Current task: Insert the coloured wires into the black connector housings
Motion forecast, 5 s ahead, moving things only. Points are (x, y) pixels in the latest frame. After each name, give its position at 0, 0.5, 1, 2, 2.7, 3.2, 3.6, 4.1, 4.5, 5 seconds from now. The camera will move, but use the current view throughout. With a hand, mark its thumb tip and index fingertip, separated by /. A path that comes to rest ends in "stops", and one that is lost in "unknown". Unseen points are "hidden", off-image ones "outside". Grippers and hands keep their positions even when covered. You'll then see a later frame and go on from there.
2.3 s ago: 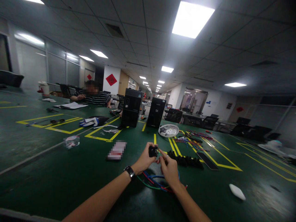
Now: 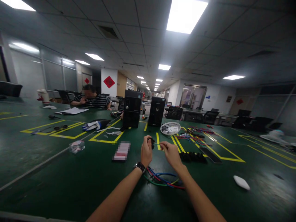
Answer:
black connector housing: (152, 144) (145, 144) (146, 144) stops
black connector housing: (176, 153) (176, 153) (176, 153) (174, 153) (153, 151) (152, 152) (153, 152) (153, 152) (151, 150) (135, 142)
short yellow-green wire: hidden hidden (152, 161) (165, 172) (159, 165) (158, 165) (159, 165) (160, 164) (158, 164) (155, 163)
left hand: (150, 140)/(151, 139) (140, 137)/(144, 139) unknown
right hand: (162, 145)/(159, 145) (158, 154)/(155, 154) (156, 170)/(156, 169) (169, 173)/(168, 171) (162, 153)/(158, 149) (159, 156)/(156, 151) (160, 155)/(157, 151) (161, 154)/(156, 150) (160, 155)/(155, 152) (154, 155)/(151, 152)

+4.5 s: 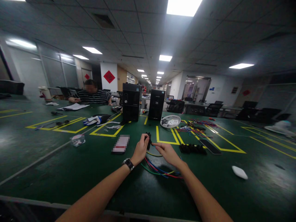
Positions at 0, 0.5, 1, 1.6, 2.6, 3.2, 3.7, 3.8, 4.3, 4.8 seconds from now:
black connector housing: (148, 142) (133, 135) (153, 138) stops
black connector housing: (183, 148) (183, 148) (183, 148) hidden (139, 142) (147, 145) (148, 146) (148, 147) (151, 148) (135, 137)
left hand: (150, 139)/(150, 139) (125, 129)/(129, 130) (146, 136)/(147, 134) (145, 138)/(149, 138) (135, 133)/(139, 134) (145, 137)/(150, 136) (149, 140)/(153, 137) (150, 141)/(154, 137) (152, 143)/(157, 140) (126, 132)/(131, 132)
right hand: (157, 146)/(152, 144) (151, 147)/(149, 144) (152, 143)/(152, 133) unknown

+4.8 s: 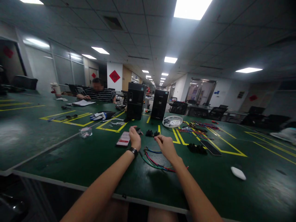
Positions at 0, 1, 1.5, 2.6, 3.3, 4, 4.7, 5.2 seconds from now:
black connector housing: (138, 131) (162, 137) stops
black connector housing: (192, 147) (192, 147) (190, 148) (139, 135) (145, 136) (147, 137) (149, 138) (150, 139)
red wire: (166, 170) (166, 170) (166, 170) (145, 157) (151, 141) (153, 141) stops
left hand: (130, 127)/(135, 127) (152, 136)/(154, 133) (150, 134)/(152, 132) (138, 128)/(137, 128) (145, 129)/(146, 130) (148, 131)/(149, 131) (148, 132)/(152, 134) (149, 134)/(153, 136)
right hand: (157, 137)/(155, 140) (164, 140)/(163, 133) (197, 150)/(185, 143) (149, 159)/(150, 159) (154, 144)/(152, 142) (155, 145)/(152, 140) (156, 147)/(154, 137) (157, 147)/(154, 138)

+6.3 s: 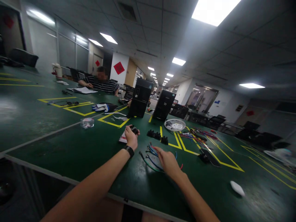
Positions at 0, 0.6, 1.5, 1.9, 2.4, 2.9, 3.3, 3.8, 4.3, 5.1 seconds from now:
black connector housing: (134, 130) (163, 139) (171, 142) stops
black connector housing: (203, 157) (202, 156) (202, 153) (154, 141) (147, 135) (153, 141) (155, 144) (154, 143) (135, 129) (173, 143)
black connector housing: (207, 160) (207, 160) hidden hidden hidden hidden hidden hidden hidden (183, 144)
red wire: (160, 155) (187, 165) stops
left hand: (130, 125)/(135, 125) (155, 133)/(157, 132) (153, 131)/(154, 129) (152, 131)/(156, 132) (144, 125)/(146, 127) (155, 132)/(157, 133) (158, 136)/(161, 137) (157, 135)/(159, 137) (132, 121)/(136, 123) (157, 134)/(157, 131)
right hand: (157, 150)/(153, 145) (166, 145)/(165, 134) (201, 156)/(198, 150) (153, 140)/(154, 130) (150, 158)/(149, 157) (161, 143)/(161, 139) (161, 143)/(160, 144) (161, 144)/(159, 143) (159, 145)/(156, 145) (185, 147)/(184, 142)

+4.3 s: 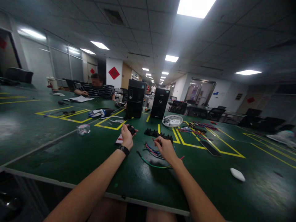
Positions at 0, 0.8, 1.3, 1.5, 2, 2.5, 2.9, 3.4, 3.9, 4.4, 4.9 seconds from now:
black connector housing: (148, 132) (148, 132) (148, 132) (148, 132) (150, 132) (168, 138) (152, 132) (145, 133) (144, 133) (147, 135) (146, 135)
black connector housing: (155, 134) (155, 134) (155, 134) (155, 134) (156, 134) (175, 139) stops
black connector housing: (162, 136) (162, 136) (162, 136) (162, 136) (162, 137) (182, 142) stops
black connector housing: (169, 139) (169, 139) (169, 139) (169, 139) (167, 139) (189, 144) stops
black connector housing: (131, 130) (171, 139) (171, 139) (171, 139) (172, 140) (195, 145) stops
black connector housing: hidden (181, 139) (176, 138) (179, 137) (178, 141) (201, 147) stops
long green-yellow wire: (156, 166) (156, 166) (156, 166) (156, 166) (147, 160) (152, 160) (152, 157) (165, 133) (150, 140) (152, 140) (153, 140)
left hand: (126, 122)/(131, 124) (151, 132)/(152, 129) (150, 131)/(152, 130) (147, 132)/(148, 129) (148, 135)/(152, 128) (167, 142)/(170, 137) (155, 136)/(153, 129) (150, 137)/(145, 127) (149, 138)/(143, 125) (147, 136)/(147, 129) (146, 134)/(146, 128)
right hand: (155, 142)/(153, 143) (184, 142)/(182, 137) (173, 138)/(171, 137) (150, 163)/(150, 155) (151, 164)/(148, 160) (153, 164)/(152, 161) (156, 160)/(153, 156) (167, 134)/(164, 133) (154, 144)/(150, 141) stops

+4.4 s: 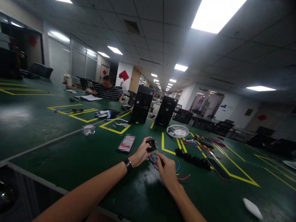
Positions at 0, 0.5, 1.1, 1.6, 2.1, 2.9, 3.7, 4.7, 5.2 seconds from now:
black connector housing: (151, 146) (151, 146) (150, 145) (150, 146) (151, 146) (148, 147) (144, 132) (158, 141) (159, 142)
long green-yellow wire: (156, 153) (157, 153) (155, 156) (156, 155) (156, 156) (151, 158) hidden (163, 185) (163, 185)
left hand: (151, 147)/(151, 138) (150, 145)/(151, 138) (150, 147)/(150, 139) (150, 148)/(151, 140) (150, 148)/(151, 140) (153, 143)/(150, 138) (137, 125)/(141, 125) (158, 134)/(157, 136) (184, 154)/(182, 150)
right hand: (159, 157)/(154, 153) (159, 156)/(155, 153) (157, 159)/(153, 155) (159, 158)/(155, 154) (158, 158)/(153, 155) (155, 161)/(150, 158) (149, 168)/(146, 170) (168, 167)/(165, 165) (167, 168)/(165, 165)

